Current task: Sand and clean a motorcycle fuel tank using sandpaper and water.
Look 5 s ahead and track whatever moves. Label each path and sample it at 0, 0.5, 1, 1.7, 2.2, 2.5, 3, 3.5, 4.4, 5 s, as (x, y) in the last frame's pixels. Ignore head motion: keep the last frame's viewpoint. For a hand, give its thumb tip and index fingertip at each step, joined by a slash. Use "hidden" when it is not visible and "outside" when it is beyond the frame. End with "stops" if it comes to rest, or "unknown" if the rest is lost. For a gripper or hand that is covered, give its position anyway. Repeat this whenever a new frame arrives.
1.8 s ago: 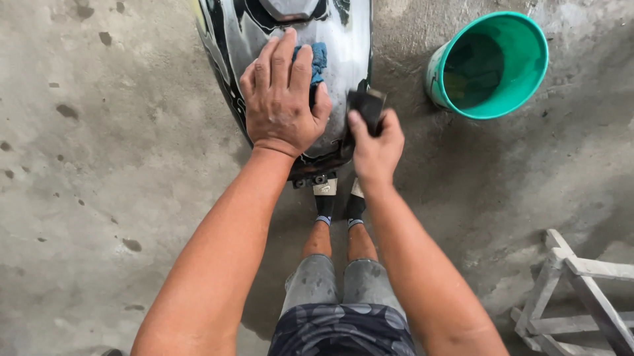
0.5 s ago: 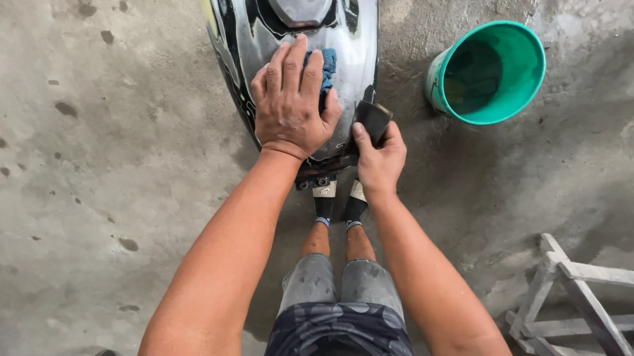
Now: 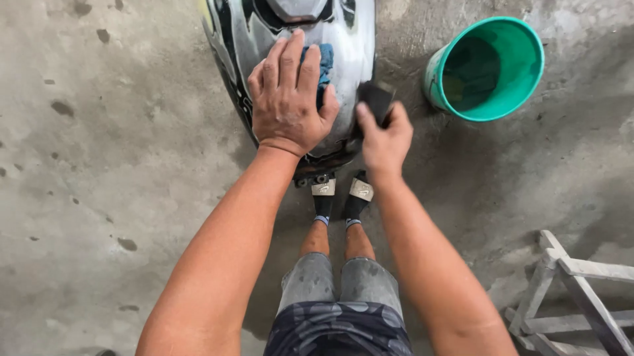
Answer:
dark folded sandpaper: (374, 102) (380, 97) (384, 63) (378, 105) (369, 114) (390, 57) (380, 73) (380, 97) (391, 93) (380, 128)
right hand: (361, 104)/(370, 105) (366, 95)/(375, 99) (371, 64)/(380, 72) (364, 107)/(374, 107) (358, 109)/(371, 104) (377, 60)/(384, 69) (368, 73)/(380, 85) (368, 97)/(380, 94) (379, 93)/(386, 91) (367, 122)/(375, 111)

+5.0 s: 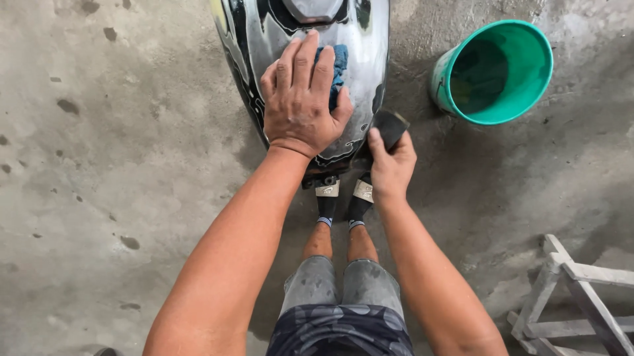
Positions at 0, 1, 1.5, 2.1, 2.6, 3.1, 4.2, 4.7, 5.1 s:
dark folded sandpaper: (388, 130) (395, 94) (401, 66) (397, 82) (391, 99) (379, 114) (397, 64) (397, 44) (398, 82)
right hand: (376, 124)/(384, 113) (380, 95)/(391, 99) (387, 73)/(395, 78) (383, 81)/(393, 87) (376, 97)/(391, 96) (364, 113)/(379, 101) (382, 67)/(391, 74) (382, 46)/(390, 50) (383, 85)/(392, 89)

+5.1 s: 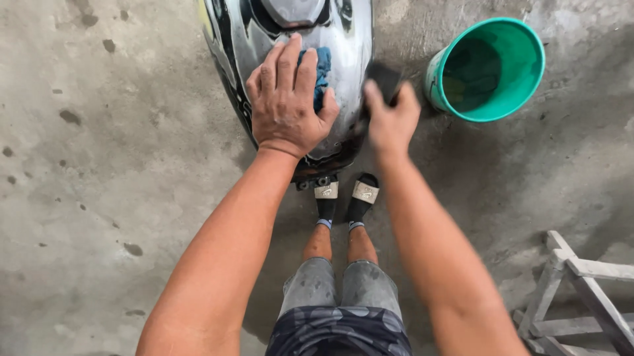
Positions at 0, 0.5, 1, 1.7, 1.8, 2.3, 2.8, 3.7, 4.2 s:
dark folded sandpaper: (382, 82) (363, 75) (369, 52) (368, 110) (372, 104) (378, 86) (378, 65) (386, 40) (387, 42)
right hand: (368, 86)/(377, 89) (361, 100)/(369, 78) (344, 86)/(373, 52) (362, 120)/(382, 105) (366, 115)/(384, 99) (365, 93)/(378, 97) (368, 82)/(376, 87) (369, 61)/(376, 62) (368, 61)/(374, 60)

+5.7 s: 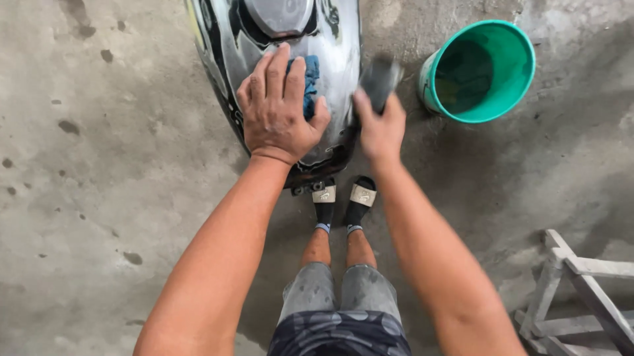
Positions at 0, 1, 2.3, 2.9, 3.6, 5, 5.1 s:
dark folded sandpaper: (378, 84) (370, 117) (382, 92) (374, 114) (382, 77) (377, 59) (371, 111)
right hand: (359, 96)/(363, 95) (349, 120)/(356, 116) (363, 97)/(364, 97) (356, 121)/(358, 122) (364, 87)/(366, 88) (354, 70)/(363, 72) (348, 118)/(357, 115)

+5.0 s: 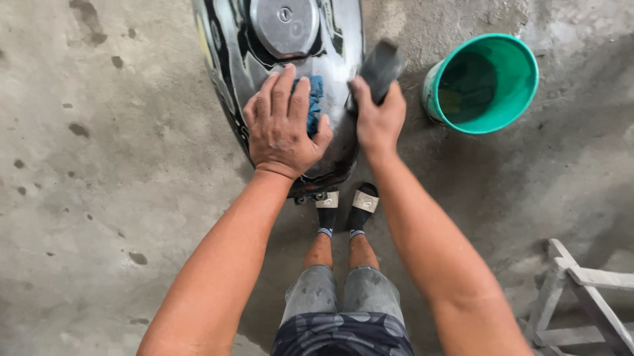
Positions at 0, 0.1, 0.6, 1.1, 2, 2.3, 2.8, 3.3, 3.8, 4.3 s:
dark folded sandpaper: (379, 71) (372, 122) (371, 132) (372, 132) (374, 137) (383, 82) (381, 105) (418, 168) (393, 150) (377, 82)
blue rag: (311, 98) (307, 98) (308, 95) (309, 102) (315, 102) (316, 105) (319, 104) (336, 165) (331, 92) (336, 84)
left hand: (322, 116)/(302, 80) (321, 115)/(300, 78) (320, 115)/(300, 78) (323, 118)/(303, 81) (325, 123)/(307, 86) (326, 121)/(309, 85) (320, 123)/(319, 87) (366, 190)/(375, 164) (326, 114)/(330, 81) (331, 114)/(334, 78)
right hand: (356, 82)/(365, 83) (350, 129)/(358, 125) (350, 136)/(357, 131) (354, 131)/(361, 128) (354, 137)/(360, 134) (360, 92)/(367, 94) (359, 109)/(366, 110) (407, 168)/(406, 169) (377, 157)/(381, 151) (356, 96)/(364, 91)

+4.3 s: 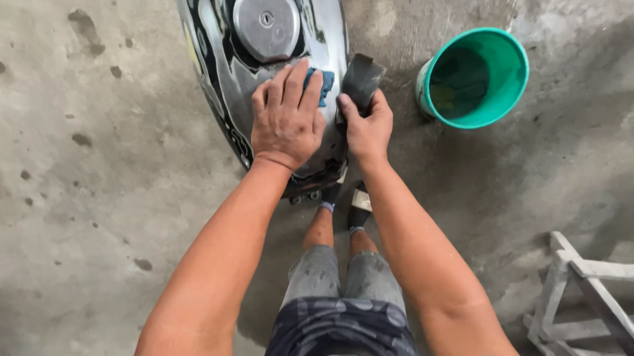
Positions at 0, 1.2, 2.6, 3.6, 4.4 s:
dark folded sandpaper: (361, 83) (369, 93) (362, 127) (369, 68) (375, 103)
right hand: (341, 97)/(349, 92) (350, 107)/(358, 95) (345, 140)/(353, 129) (351, 91)/(360, 82) (356, 118)/(361, 112)

